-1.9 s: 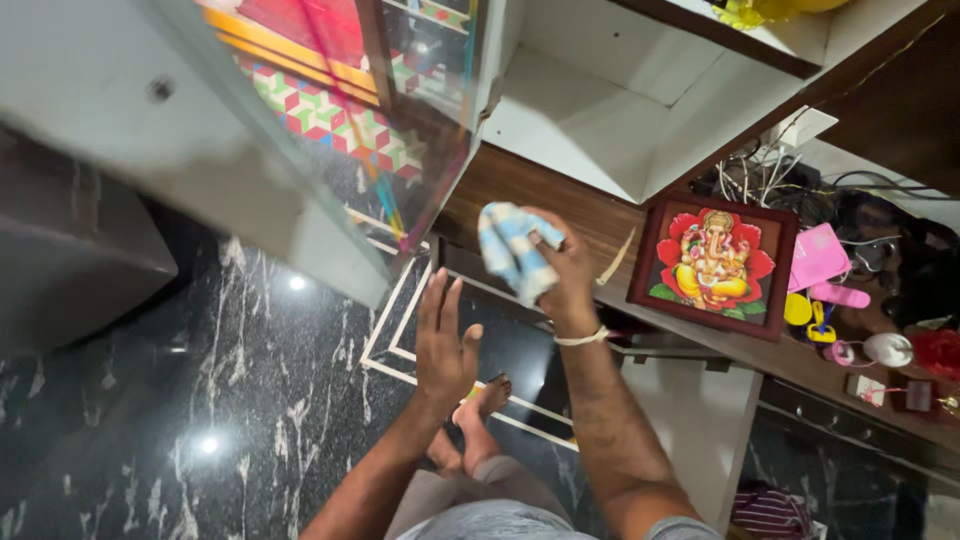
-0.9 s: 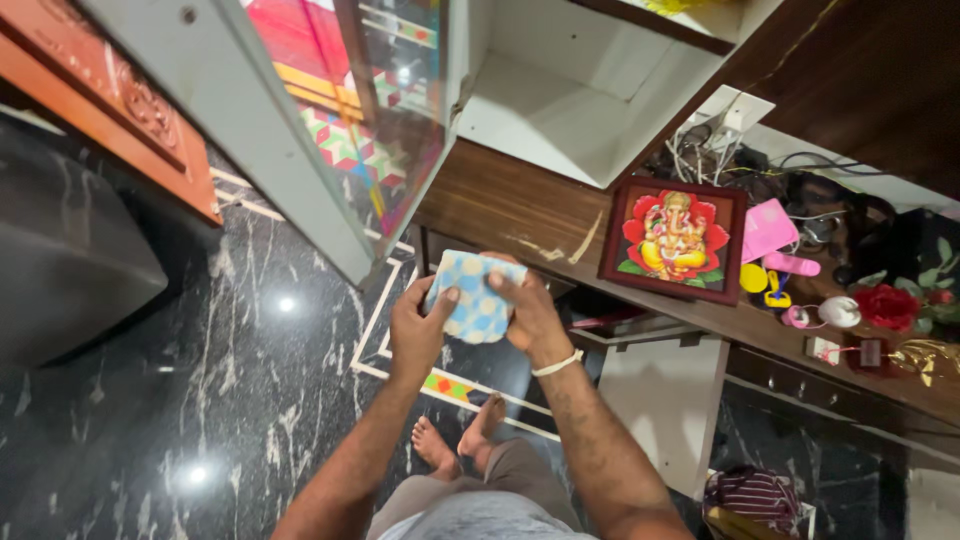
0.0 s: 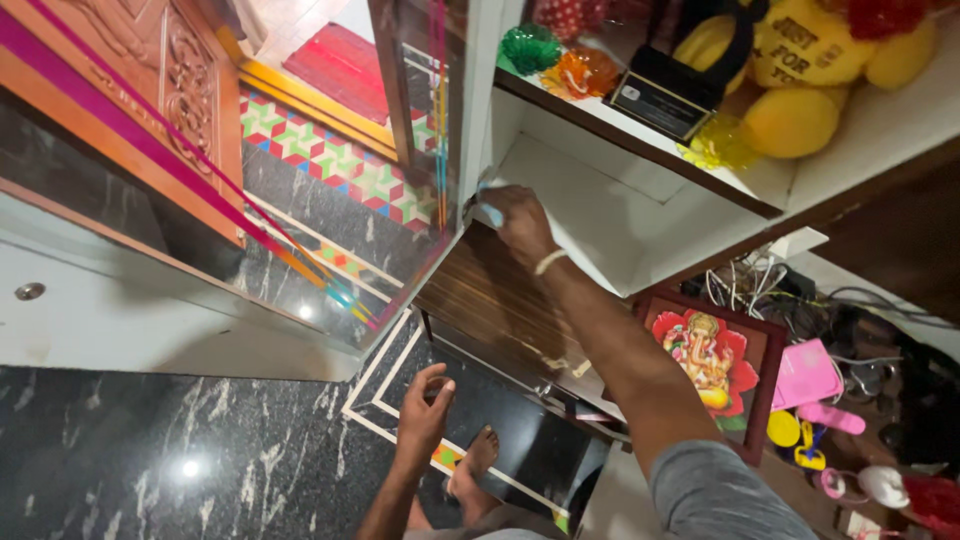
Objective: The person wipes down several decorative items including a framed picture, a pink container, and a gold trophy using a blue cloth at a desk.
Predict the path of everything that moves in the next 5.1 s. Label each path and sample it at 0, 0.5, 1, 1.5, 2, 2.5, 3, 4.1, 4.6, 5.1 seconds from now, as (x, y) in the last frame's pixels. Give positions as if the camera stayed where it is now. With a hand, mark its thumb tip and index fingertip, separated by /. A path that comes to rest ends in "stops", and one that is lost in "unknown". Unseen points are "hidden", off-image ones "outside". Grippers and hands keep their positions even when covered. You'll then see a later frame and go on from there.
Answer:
blue and white checked cloth: (486, 213) (511, 205) (497, 236) (512, 209) (475, 268) (390, 500) (479, 531) outside (791, 509) (798, 513)
left hand: (450, 385)/(442, 367) (463, 379)/(454, 362) (466, 390)/(460, 374) (465, 399)/(461, 384) (455, 418)/(454, 400) (373, 455)/(373, 419) (351, 484)/(425, 405) (564, 491)/(568, 480) (588, 439)/(591, 434) (612, 417)/(611, 416)
right hand: (502, 222)/(483, 197) (523, 187)/(520, 188) (505, 226)/(494, 214) (530, 205)/(531, 191) (488, 269)/(475, 259) (394, 481)/(393, 456) (489, 473)/(487, 450) (761, 524)/(765, 527) (793, 505)/(800, 502) (805, 517)/(829, 533)

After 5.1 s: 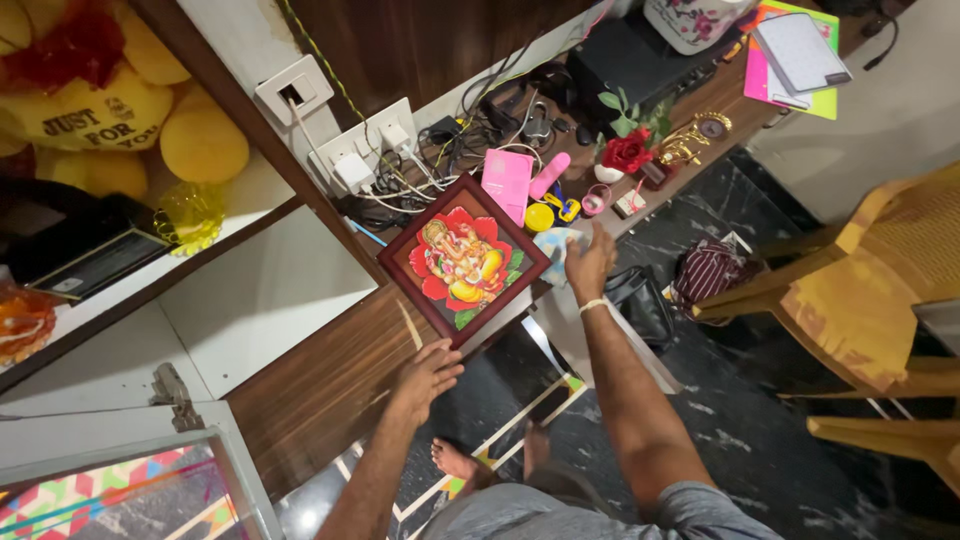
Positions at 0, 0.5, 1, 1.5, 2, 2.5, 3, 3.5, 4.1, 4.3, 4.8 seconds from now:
blue and white checked cloth: (558, 251) (580, 252) (580, 252) (580, 252) (556, 263) (585, 256) (503, 284) (459, 357) (462, 344) (465, 272) (473, 250)
framed Ganesha picture: (463, 262) (459, 259) (500, 241) (492, 283) (431, 309) (456, 326) (465, 336) (470, 332) (453, 328) (453, 334) (466, 336)
left hand: (443, 350)/(449, 344) (441, 372)/(449, 369) (452, 340)/(454, 320) (460, 302)/(462, 289) (399, 373)/(404, 348) (423, 374)/(429, 357) (431, 374)/(438, 347) (423, 376)/(437, 354) (409, 372)/(422, 353) (408, 378)/(426, 362) (417, 381)/(435, 369)
right hand: (572, 239)/(589, 228) (520, 245)/(518, 242) (596, 282)/(593, 257) (595, 366)/(588, 338) (556, 283)/(566, 283) (595, 275)/(598, 270) (525, 305)/(508, 266) (483, 377)/(453, 351) (481, 359)/(454, 336) (481, 287)/(461, 261) (490, 270)/(468, 237)

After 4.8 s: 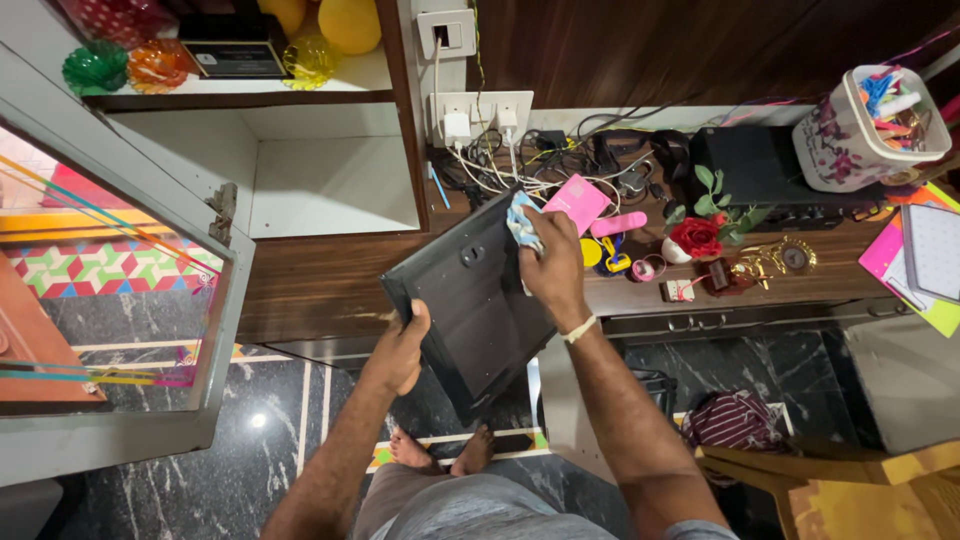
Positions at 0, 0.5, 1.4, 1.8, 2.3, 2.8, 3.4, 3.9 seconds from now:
blue and white checked cloth: (523, 222) (512, 226) (450, 267) (443, 285) (447, 280) (489, 321) (486, 290) (476, 305)
framed Ganesha picture: (477, 303) (474, 315) (465, 310) (470, 306) (476, 311) (448, 302) (465, 313) (464, 312)
left hand: (417, 307)/(436, 312) (420, 311)/(433, 322) (444, 332)/(447, 316) (448, 330)/(447, 309) (450, 333)/(453, 316) (438, 326)/(434, 333) (451, 335)/(447, 322) (444, 333)/(443, 318)
right hand: (529, 248)/(525, 207) (522, 252)/(518, 217) (476, 293)/(438, 256) (451, 305)/(440, 266) (463, 308)/(443, 260) (493, 322)/(482, 291) (496, 315)/(485, 270) (475, 322)/(467, 288)

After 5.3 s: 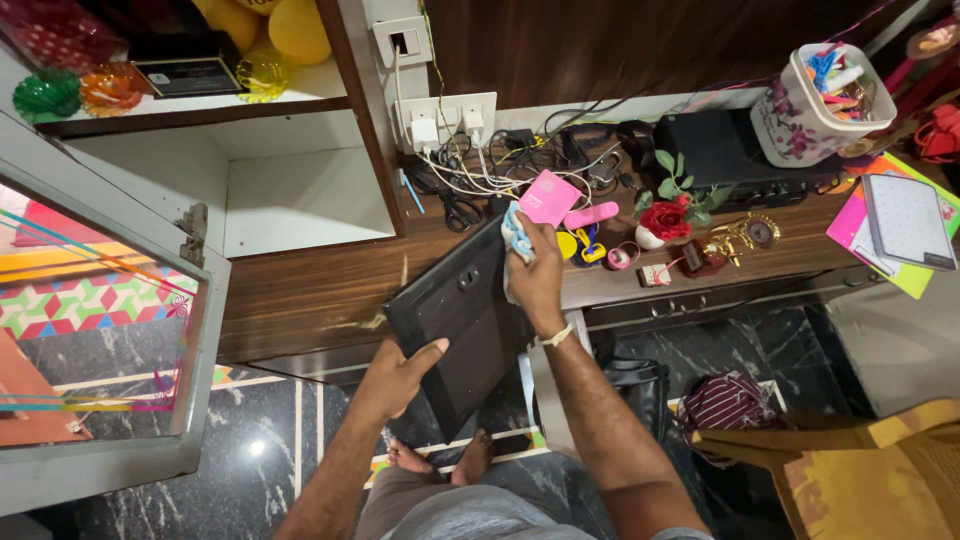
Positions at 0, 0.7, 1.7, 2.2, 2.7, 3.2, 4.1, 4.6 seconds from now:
blue and white checked cloth: (518, 234) (485, 276) (402, 300) (436, 355) (427, 333) (444, 281) (435, 369) (472, 306)
framed Ganesha picture: (462, 322) (442, 297) (457, 309) (431, 282) (444, 292) (437, 300) (408, 304) (381, 319)
left hand: (442, 344)/(438, 331) (412, 317)/(415, 302) (373, 306)/(410, 293) (346, 298)/(390, 283) (356, 297)/(400, 282) (350, 303)/(396, 287) (307, 315)/(357, 292) (284, 329)/(334, 305)
right hand: (515, 249)/(517, 209) (487, 304)/(483, 267) (413, 324)/(389, 284) (458, 381)/(420, 351) (440, 366)/(415, 323) (449, 306)/(433, 274) (447, 407)/(413, 373) (486, 327)/(462, 303)

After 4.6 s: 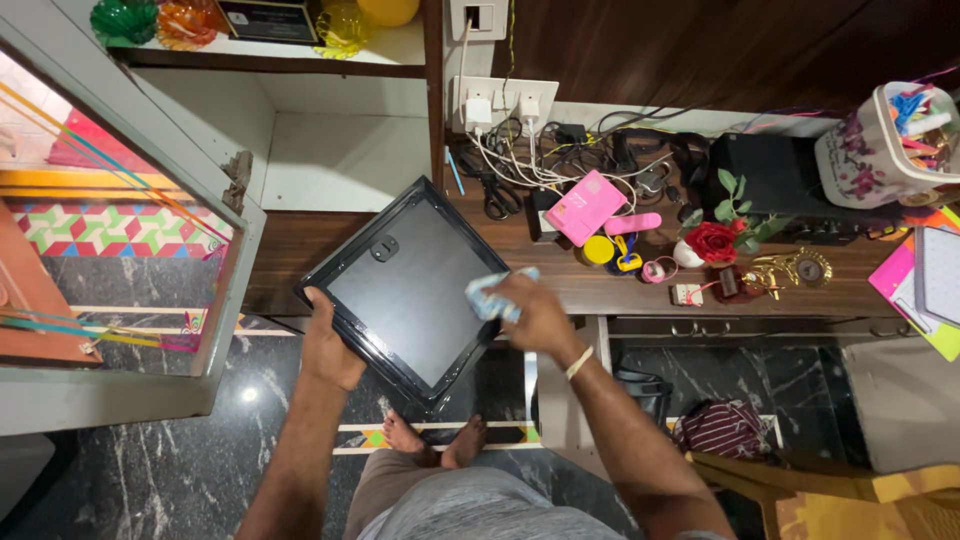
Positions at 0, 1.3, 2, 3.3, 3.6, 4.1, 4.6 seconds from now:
blue and white checked cloth: (498, 295) (454, 352) (454, 228) (457, 283) (471, 231) (438, 237) (513, 258)
framed Ganesha picture: (406, 294) (476, 268) (503, 303) (440, 283) (443, 293) (470, 315) (450, 294)
left hand: (311, 290)/(361, 273) (407, 271)/(449, 263) (430, 289)/(452, 285) (354, 279)/(388, 269) (368, 290)/(391, 289) (400, 299)/(402, 296) (375, 285)/(390, 302)
right hand: (508, 319)/(489, 291) (462, 392)/(448, 339) (467, 260)/(456, 213) (469, 320)/(459, 285) (478, 274)/(465, 233) (450, 277)/(427, 238) (529, 279)/(513, 248)

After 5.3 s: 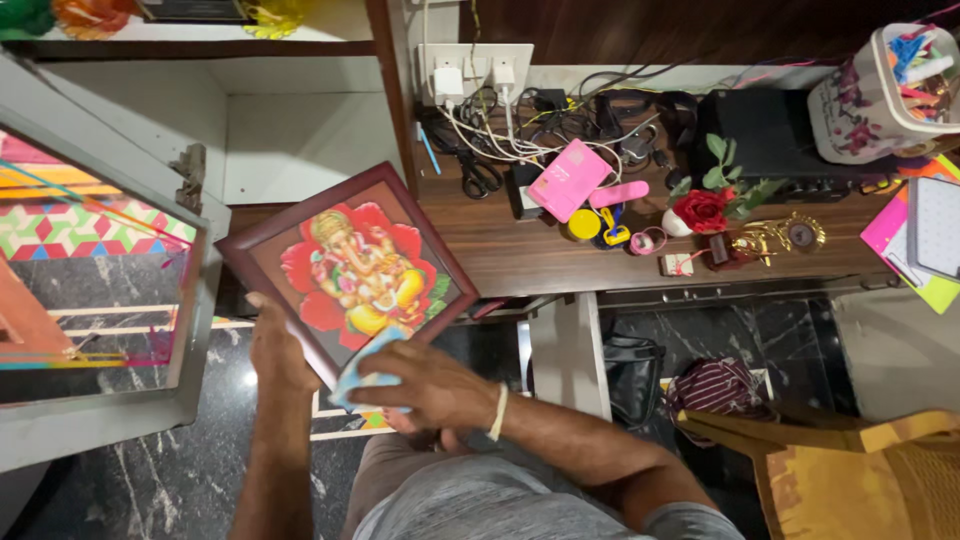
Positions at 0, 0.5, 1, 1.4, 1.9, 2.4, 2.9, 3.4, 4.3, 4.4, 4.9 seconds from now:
blue and white checked cloth: (369, 370) (513, 244) (530, 244) stops
framed Ganesha picture: (351, 276) (311, 301) (309, 283) (281, 210) (283, 125) (288, 104) hidden hidden hidden hidden hidden
left hand: (257, 295)/(292, 280) (207, 314)/(249, 295) (206, 286)/(241, 279) (202, 220)/(183, 218) (198, 104)/(178, 105) (296, 209)/(252, 180) (300, 217)/(251, 180) stops
right hand: (401, 410)/(351, 393) (523, 257)/(510, 232) (398, 254)/(385, 247) (368, 198)/(359, 180) (351, 134)/(375, 123) (341, 84)/(346, 84) (337, 63)/(344, 48) (317, 57)/(325, 40) (315, 52)/(328, 35) stops

